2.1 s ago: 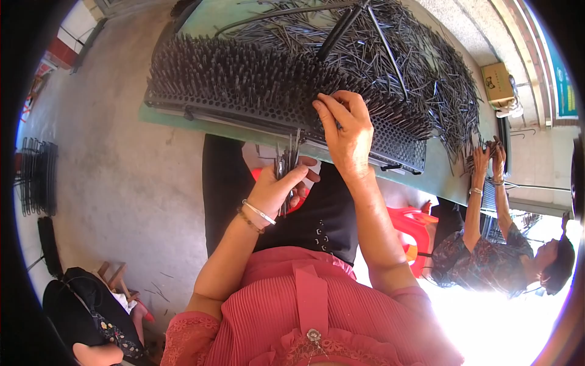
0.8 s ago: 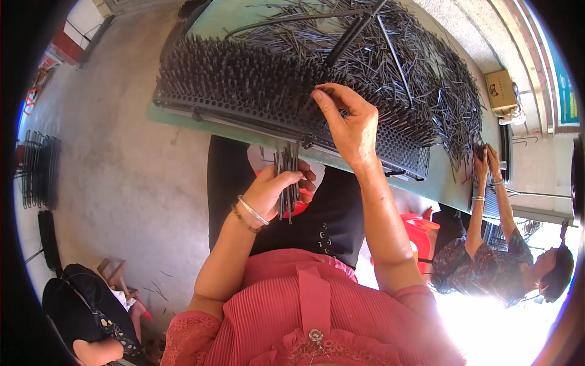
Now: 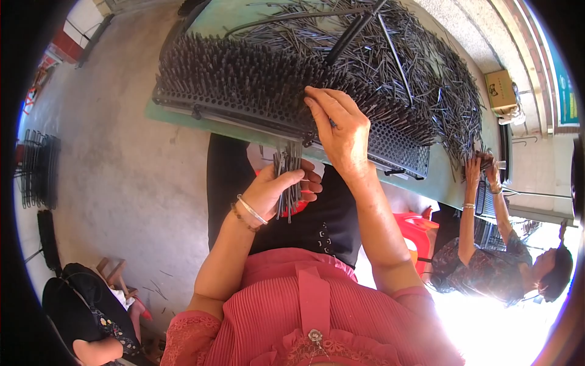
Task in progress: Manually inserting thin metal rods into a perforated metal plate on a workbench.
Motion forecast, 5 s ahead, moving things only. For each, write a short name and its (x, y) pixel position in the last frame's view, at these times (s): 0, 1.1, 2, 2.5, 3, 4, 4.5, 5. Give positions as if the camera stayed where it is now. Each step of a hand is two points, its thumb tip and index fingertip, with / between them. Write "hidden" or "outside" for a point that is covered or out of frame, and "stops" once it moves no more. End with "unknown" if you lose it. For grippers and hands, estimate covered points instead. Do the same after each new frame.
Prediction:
right hand: (314, 101)/(316, 89) (319, 83)/(317, 77) (296, 102)/(298, 92) (300, 99)/(304, 92) (300, 99)/(300, 91) (309, 138)/(306, 141) (343, 92)/(344, 89) (327, 104)/(332, 97)

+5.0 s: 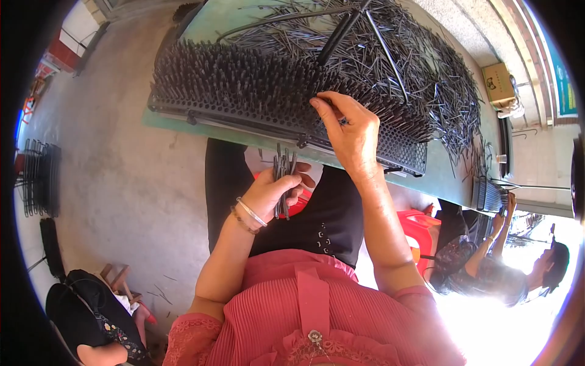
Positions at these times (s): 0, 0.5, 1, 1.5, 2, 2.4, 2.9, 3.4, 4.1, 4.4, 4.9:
bundle of thin dark metal rods: (283, 179) (285, 181) (279, 178) (277, 175) (279, 177) (285, 179) (284, 180) (288, 184) (294, 187) (307, 190) (323, 178)
left hand: (296, 177)/(308, 171) (297, 177)/(312, 172) (292, 162)/(307, 158) (288, 160)/(304, 159) (290, 164)/(305, 161) (296, 168)/(313, 164) (298, 166)/(313, 163) (302, 171)/(318, 169) (312, 175)/(327, 172) (325, 184)/(338, 183) (346, 168)/(354, 172)
right hand: (319, 104)/(323, 97) (307, 134)/(307, 129) (303, 138)/(300, 138) (310, 90)/(313, 83) (304, 112)/(302, 100) (303, 148)/(301, 153) (326, 100)/(325, 92) (323, 103)/(321, 95) (316, 136)/(314, 130) (317, 161)/(313, 167) (377, 107)/(372, 106)

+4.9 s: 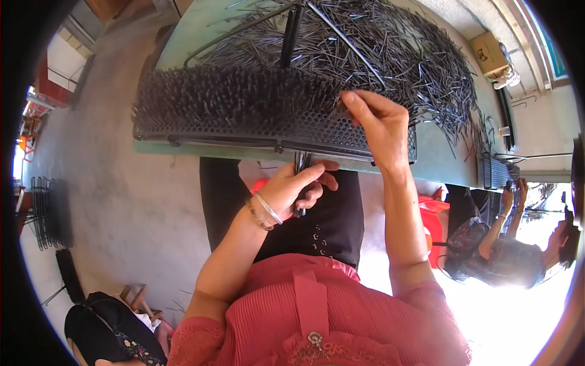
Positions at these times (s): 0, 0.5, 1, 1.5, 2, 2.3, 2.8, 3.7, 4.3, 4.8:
bundle of thin dark metal rods: (301, 181) (311, 183) (300, 186) (301, 186) (303, 185) (303, 185) (287, 177) (297, 184) stops
left hand: (322, 168)/(334, 170) (319, 174)/(329, 170) (310, 184)/(321, 178) (313, 184)/(321, 175) (313, 181)/(325, 173) (312, 180)/(326, 171) (299, 166)/(313, 162) (305, 172)/(319, 170) stops
right hand: (343, 100)/(340, 100) (336, 89)/(341, 86) (333, 89)/(338, 86) (318, 98)/(323, 93) (313, 102)/(313, 93) (310, 154)/(310, 144) (340, 111)/(337, 106) (317, 91)/(317, 83) (309, 101)/(308, 91) (321, 121)/(322, 114)

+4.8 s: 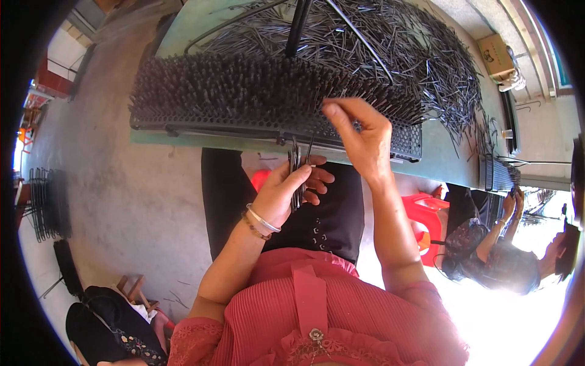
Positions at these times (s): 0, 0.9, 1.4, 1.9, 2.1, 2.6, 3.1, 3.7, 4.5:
bundle of thin dark metal rods: (296, 176) (305, 163) (310, 172) (310, 172) (311, 173) (313, 174) (311, 171) (325, 168) (323, 164)
left hand: (307, 166)/(323, 164) (319, 145)/(331, 148) (320, 160)/(332, 152) (320, 165)/(335, 155) (321, 166)/(337, 156) (322, 167)/(338, 159) (329, 161)/(344, 159) (336, 156)/(350, 155) (335, 155)/(349, 156)
right hand: (326, 114)/(327, 107) (366, 86)/(363, 83) (349, 88)/(353, 80) (331, 101)/(334, 85) (336, 95)/(340, 81) (339, 108)/(342, 94) (368, 113)/(363, 110) (374, 92)/(377, 87) (360, 98)/(364, 89)

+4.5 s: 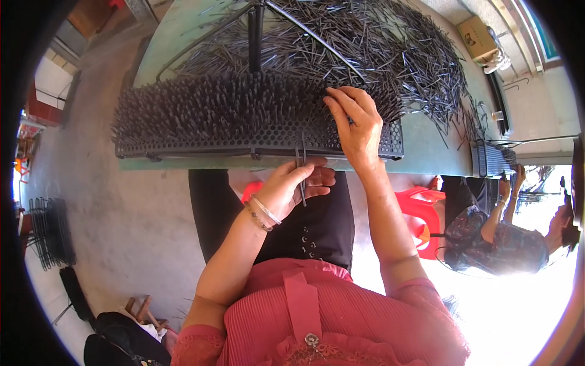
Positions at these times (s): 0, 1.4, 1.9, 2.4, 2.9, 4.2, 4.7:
bundle of thin dark metal rods: hidden hidden hidden hidden hidden (270, 54) (259, 49)
left hand: (311, 163)/(327, 162) (314, 192)/(321, 180) (300, 188)/(307, 178) (237, 158)/(240, 145) (211, 36)/(201, 16) (265, 71)/(265, 38) (269, 63)/(267, 33)
right hand: (329, 102)/(333, 93) (340, 97)/(345, 94) (334, 101)/(340, 88) (334, 107)/(340, 92) (400, 145)/(407, 134) (288, 58)/(281, 41) (382, 49)/(380, 44)

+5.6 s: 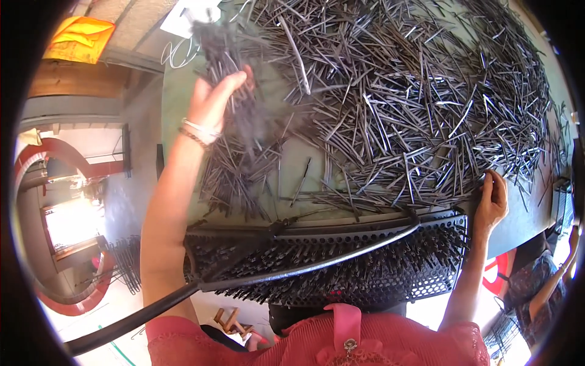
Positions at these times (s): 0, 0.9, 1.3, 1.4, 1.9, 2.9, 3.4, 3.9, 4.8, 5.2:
bundle of thin dark metal rods: (229, 77) (188, 48) (70, 122) (54, 198) (265, 324) (323, 310) (312, 322) (314, 316) (326, 314) (331, 314)
left hand: (245, 81)/(244, 72) (193, 26)/(202, 30) (77, 104)/(87, 109) (54, 185)/(66, 182) (293, 303)/(287, 289) (335, 318)/(340, 309) (324, 331)/(329, 322) (324, 325)/(331, 313) (337, 319)/(343, 311) (342, 323)/(346, 313)
right hand: (489, 177)/(490, 170) (486, 169)/(486, 163) (524, 209)/(527, 199) (508, 262)/(514, 256) outside (326, 290)/(321, 288) (337, 302)/(344, 288) (329, 300)/(334, 289) (355, 282)/(357, 265) (346, 279)/(348, 271)

